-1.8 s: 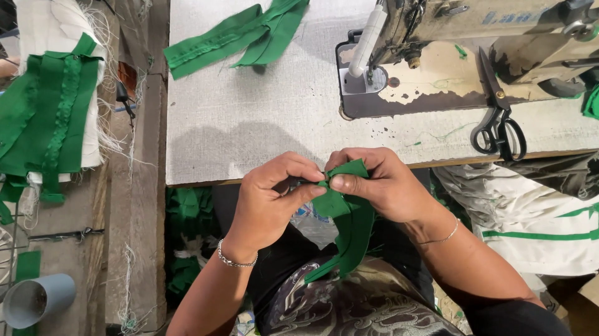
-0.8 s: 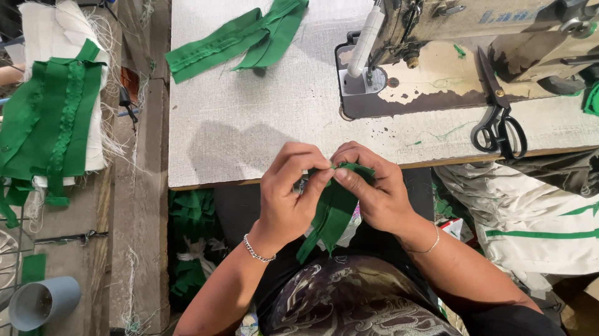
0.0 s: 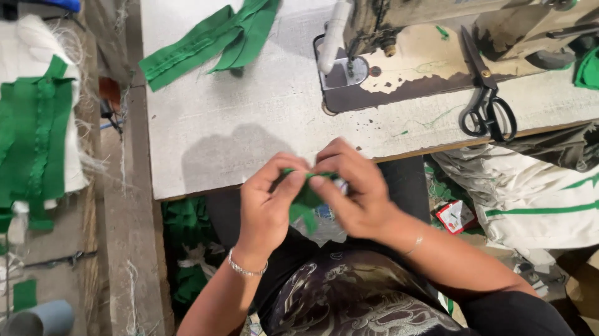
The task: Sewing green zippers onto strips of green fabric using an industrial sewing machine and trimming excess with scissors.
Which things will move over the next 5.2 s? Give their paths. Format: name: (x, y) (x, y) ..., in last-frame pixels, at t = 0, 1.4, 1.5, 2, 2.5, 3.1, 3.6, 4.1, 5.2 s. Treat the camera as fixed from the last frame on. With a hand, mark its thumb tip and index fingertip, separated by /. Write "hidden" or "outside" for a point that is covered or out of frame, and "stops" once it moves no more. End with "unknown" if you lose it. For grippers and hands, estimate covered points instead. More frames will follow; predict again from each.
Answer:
green fabric strip with zipper: (305, 198) (266, 110) (264, 110) (264, 109) (267, 111) (275, 96) (277, 93) (279, 93) (281, 87)
left hand: (303, 171)/(307, 176) (327, 90)/(324, 92) (326, 89)/(324, 92) (328, 88)/(324, 91) (330, 97)/(325, 95) (346, 90)/(340, 88) (349, 81)/(339, 75) (337, 108)/(341, 95) (341, 92)/(347, 75)
right hand: (312, 177)/(310, 177) (355, 71)/(361, 74) (363, 70)/(360, 72) (380, 72)/(367, 73) (344, 107)/(341, 98) (344, 109)/(345, 95) (346, 112)/(347, 94) (346, 111)/(344, 95) (354, 91)/(352, 79)

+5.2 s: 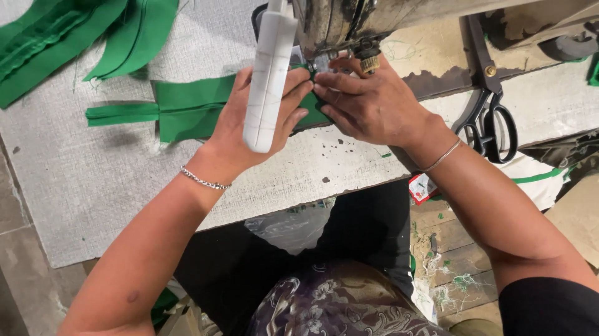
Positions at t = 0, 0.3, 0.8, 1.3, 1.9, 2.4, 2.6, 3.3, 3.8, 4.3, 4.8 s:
green fabric strip with zipper: (212, 106) (211, 110) (211, 103) (210, 104) (211, 94) (209, 88) (210, 86) (211, 86) (210, 96) (206, 99) (212, 98)
left hand: (302, 108)/(310, 83) (303, 114)/(308, 86) (296, 110)/(307, 81) (310, 120)/(307, 82) (311, 112)/(303, 68) (312, 108)/(303, 65) (312, 106)/(303, 63) (310, 110)/(304, 68) (312, 125)/(306, 88) (306, 128)/(302, 94) (325, 99)/(301, 72)
right hand: (321, 107)/(317, 88) (320, 110)/(315, 88) (321, 109)/(314, 85) (339, 102)/(326, 91) (333, 92)/(321, 65) (550, 50)/outside (558, 72)/outside (563, 56)/(549, 46) (570, 59)/(562, 51) (325, 102)/(322, 97) (322, 84)/(331, 98)

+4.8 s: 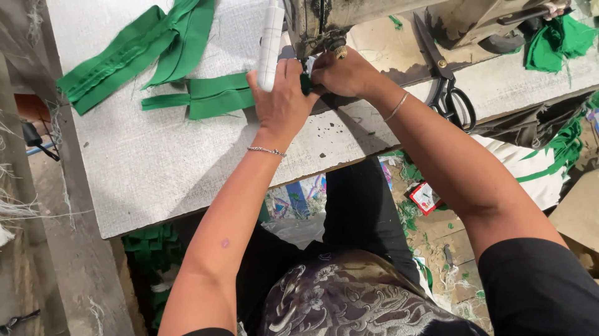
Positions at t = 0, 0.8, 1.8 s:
left hand: (320, 94)/(300, 71) (305, 87)/(306, 77) (307, 88)/(300, 73)
right hand: (317, 80)/(324, 90) (316, 80)/(310, 79) (309, 86)/(313, 79)

